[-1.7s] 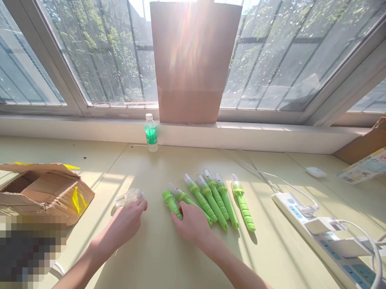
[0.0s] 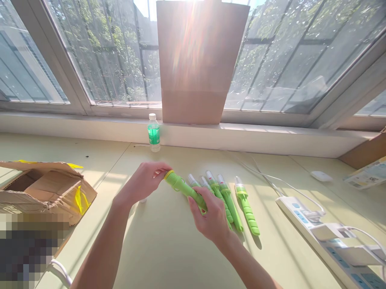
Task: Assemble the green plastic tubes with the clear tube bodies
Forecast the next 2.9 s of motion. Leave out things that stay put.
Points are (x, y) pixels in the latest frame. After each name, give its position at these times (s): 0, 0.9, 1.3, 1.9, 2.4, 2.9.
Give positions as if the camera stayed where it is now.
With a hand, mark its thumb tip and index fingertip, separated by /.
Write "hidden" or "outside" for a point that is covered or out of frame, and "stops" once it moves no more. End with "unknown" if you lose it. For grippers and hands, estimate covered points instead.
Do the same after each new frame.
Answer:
green plastic tube: (186, 190) (193, 191) (194, 189) (199, 186) (200, 184) (199, 188)
small yellow cap: (169, 173) (177, 172) (178, 171) (184, 168) stops
left hand: (169, 172)/(175, 174) (180, 178)/(174, 177) (184, 185)/(175, 175) (190, 180)/(179, 172) (194, 180)/(181, 170) (193, 182)/(182, 170)
right hand: (192, 199)/(191, 194) (192, 195)/(194, 189) (194, 196)/(195, 191) (196, 193)/(197, 191) (198, 190)/(197, 193) (201, 186)/(197, 201)

